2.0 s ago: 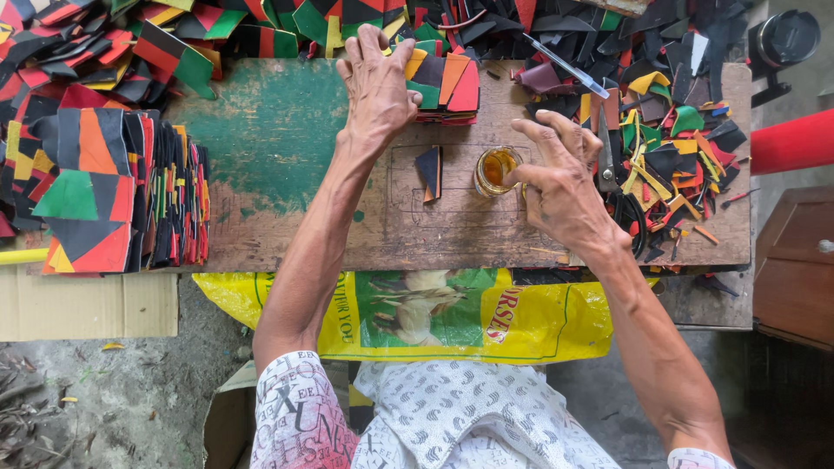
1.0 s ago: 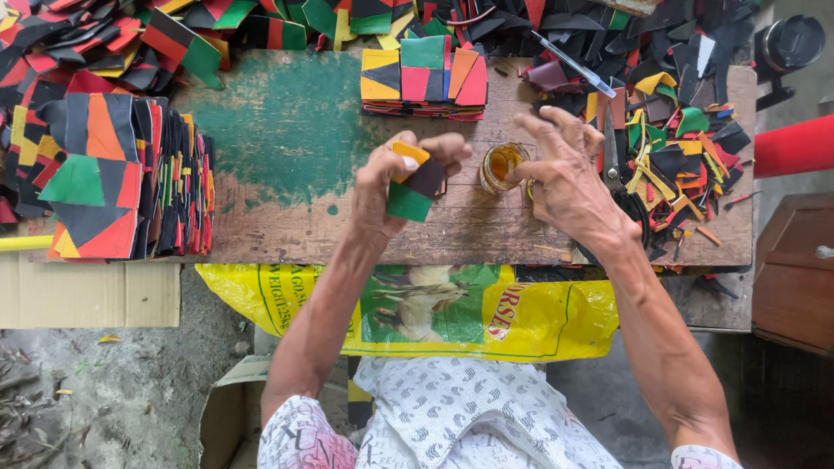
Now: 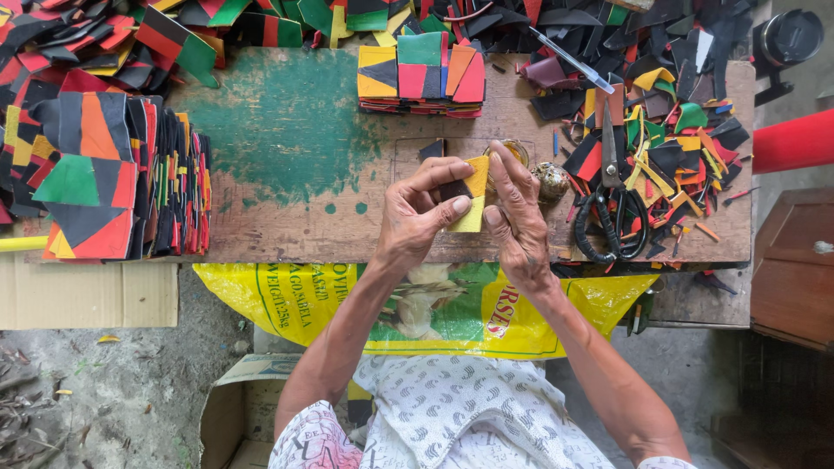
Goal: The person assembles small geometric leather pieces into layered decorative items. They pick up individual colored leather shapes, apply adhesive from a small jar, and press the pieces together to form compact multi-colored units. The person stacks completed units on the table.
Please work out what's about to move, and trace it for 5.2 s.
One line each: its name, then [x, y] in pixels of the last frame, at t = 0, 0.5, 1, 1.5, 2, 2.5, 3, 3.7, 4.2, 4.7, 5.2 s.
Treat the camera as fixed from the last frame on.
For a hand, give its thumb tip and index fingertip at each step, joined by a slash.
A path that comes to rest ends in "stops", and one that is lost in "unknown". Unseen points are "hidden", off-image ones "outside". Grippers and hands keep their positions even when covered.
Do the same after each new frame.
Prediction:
yellow, dark brown and green leather patch: [467, 194] [459, 183] [453, 180] [462, 186] [442, 172] [442, 184] [450, 189] [467, 199] [467, 201] [462, 195] [457, 192]
left hand: [467, 206]/[468, 172] [462, 196]/[460, 160] [458, 194]/[453, 158] [467, 202]/[464, 163] [446, 186]/[418, 146] [445, 194]/[430, 152] [448, 200]/[429, 148] [472, 223]/[474, 187] [472, 226]/[474, 190] [469, 219]/[466, 180] [466, 215]/[462, 176]
right hand: [485, 212]/[492, 159] [475, 233]/[478, 185] [473, 240]/[474, 209] [478, 237]/[485, 198] [521, 193]/[507, 183] [530, 185]/[515, 177] [537, 183]/[518, 180] [491, 220]/[499, 172] [489, 232]/[496, 183] [483, 237]/[486, 203] [479, 235]/[485, 212]

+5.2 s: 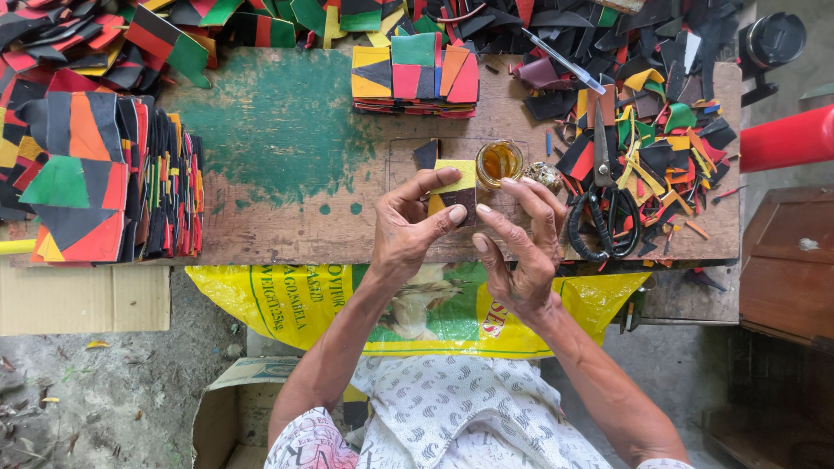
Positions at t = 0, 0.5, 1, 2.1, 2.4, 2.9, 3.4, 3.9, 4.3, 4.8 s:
yellow, dark brown and green leather patch: [452, 191] [441, 180] [433, 180] [444, 179] [443, 177] [444, 177] [412, 167] [417, 166] stops
left hand: [462, 214]/[457, 176] [448, 202]/[440, 167] [442, 202]/[433, 166] [456, 206]/[447, 164] [454, 204]/[445, 163] [456, 203]/[446, 163] [416, 177]/[415, 151] [424, 178]/[423, 152] [427, 158]/[421, 134] [443, 91]/[460, 47]
right hand: [475, 234]/[480, 211] [481, 246]/[484, 233] [530, 189]/[502, 174] [490, 228]/[472, 179] [490, 229]/[470, 183] [489, 228]/[473, 176] [535, 189]/[513, 182] [530, 183]/[508, 183] stops

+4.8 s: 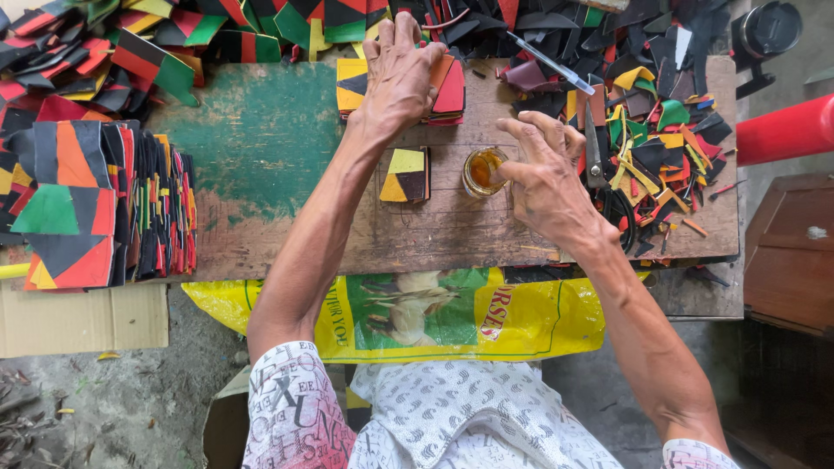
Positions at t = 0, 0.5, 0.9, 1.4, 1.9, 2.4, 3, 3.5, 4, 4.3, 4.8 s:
tapered orange leather piece: [440, 73] [427, 72] [425, 179] [459, 208] [464, 210] [462, 210] [455, 202] [449, 197] [450, 197] [437, 189] [425, 207]
left hand: [427, 93]/[441, 49] [416, 69]/[423, 47] [416, 203]/[412, 180] [451, 229]/[449, 201] [458, 234]/[458, 202] [458, 232]/[457, 201] [450, 224]/[449, 192] [443, 219]/[441, 187] [444, 219]/[441, 186] [431, 211]/[421, 179] [420, 216]/[410, 185]
right hand: [518, 184]/[499, 183] [519, 184]/[498, 181] [532, 173]/[513, 182] [465, 223]/[477, 181] [470, 225]/[474, 186] [469, 234]/[473, 190] [462, 244]/[461, 206] [459, 252]/[459, 226] [469, 256]/[459, 214] [501, 208]/[491, 195] [513, 191]/[484, 177]

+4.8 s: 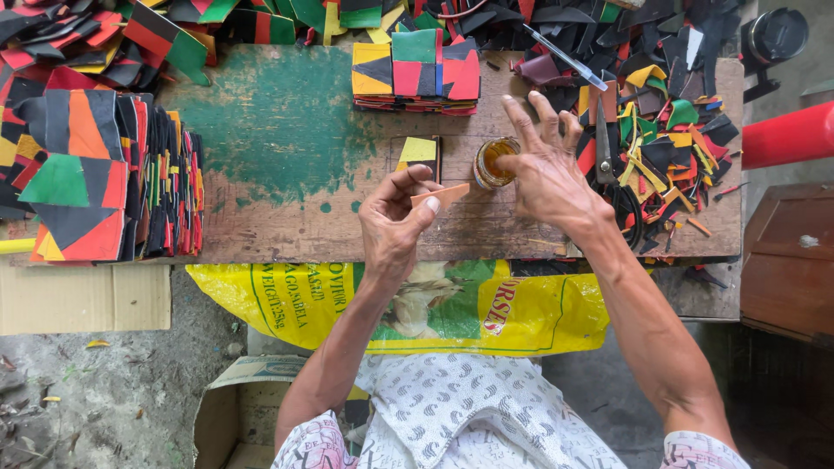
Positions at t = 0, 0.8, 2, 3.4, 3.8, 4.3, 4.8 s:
tapered orange leather piece: [439, 197] [449, 198] [447, 195] [444, 186] [443, 183] [462, 207] [425, 171]
left hand: [435, 204]/[426, 173] [450, 207]/[448, 181] [450, 210]/[450, 177] [448, 201]/[443, 168] [443, 196]/[438, 164] [459, 218]/[459, 185] [419, 175]/[416, 151]
right hand: [526, 185]/[497, 170] [511, 197]/[500, 168] [503, 223]/[469, 199] [471, 259]/[463, 199] [481, 246]/[459, 209] [485, 222]/[477, 165] [547, 209]/[518, 185]

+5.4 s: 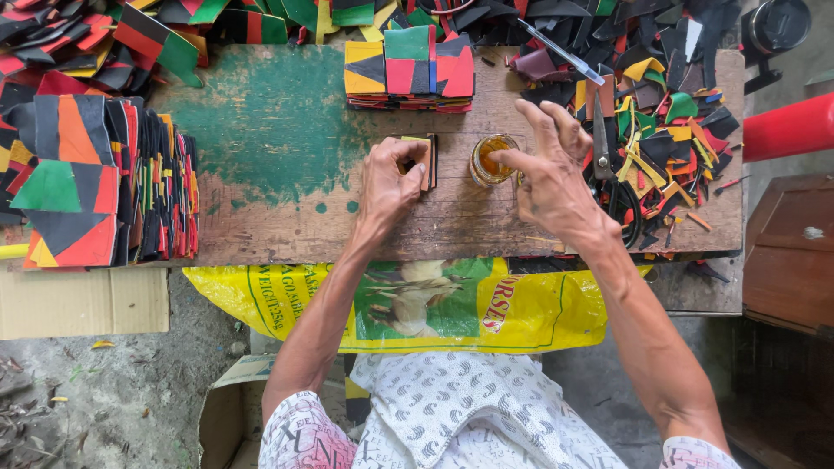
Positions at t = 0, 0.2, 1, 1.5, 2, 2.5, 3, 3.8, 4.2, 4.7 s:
tapered red leather piece: [459, 74] [459, 74] [459, 74] [472, 64] [440, 147] [466, 188] [469, 190] [467, 187] [458, 174] [454, 170]
left hand: [420, 166]/[420, 150] [421, 171]/[417, 147] [472, 81]/[454, 62] [466, 78]/[454, 67] [447, 148]/[441, 139] [460, 206]/[462, 175] [464, 210]/[468, 178] [465, 210]/[467, 174] [456, 196]/[453, 161] [450, 193]/[445, 156]
right hand: [530, 189]/[497, 162] [523, 187]/[495, 168] [529, 183]/[508, 177] [531, 177]/[509, 176] [533, 177]/[523, 178] [477, 208]/[485, 157] [483, 214]/[485, 166] [472, 229]/[482, 176] [468, 235]/[469, 193] [471, 239]/[465, 201]

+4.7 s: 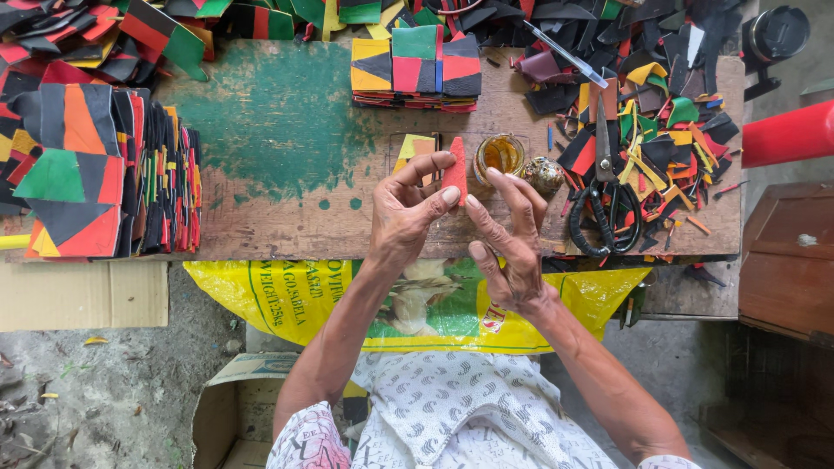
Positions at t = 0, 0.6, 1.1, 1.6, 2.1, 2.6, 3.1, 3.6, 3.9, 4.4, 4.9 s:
tapered red leather piece: [456, 172] [412, 161] [450, 164] [426, 167] stops
yellow leather patch with black triangle: [371, 64] [371, 64] [371, 64] [371, 64] [371, 64] [371, 64] [371, 64] [377, 70] [373, 70] [416, 188] [458, 199]
left hand: [452, 195]/[447, 158] [411, 172]/[407, 145] [447, 185]/[438, 151] [407, 176]/[419, 155] [414, 173]/[425, 154] [406, 150]/[402, 136] [364, 86]/[353, 28] [372, 83]/[364, 45] [367, 78]/[360, 40] [415, 202]/[416, 186] [458, 218]/[456, 185]
right hand: [472, 242]/[466, 203] [514, 209]/[511, 178] [458, 246]/[462, 188] [507, 224]/[499, 195] [530, 199]/[511, 168] [527, 186]/[494, 170] [534, 187]/[517, 179] [533, 185]/[509, 180] [531, 186]/[508, 181] [534, 166]/[511, 169] [480, 215]/[485, 164]

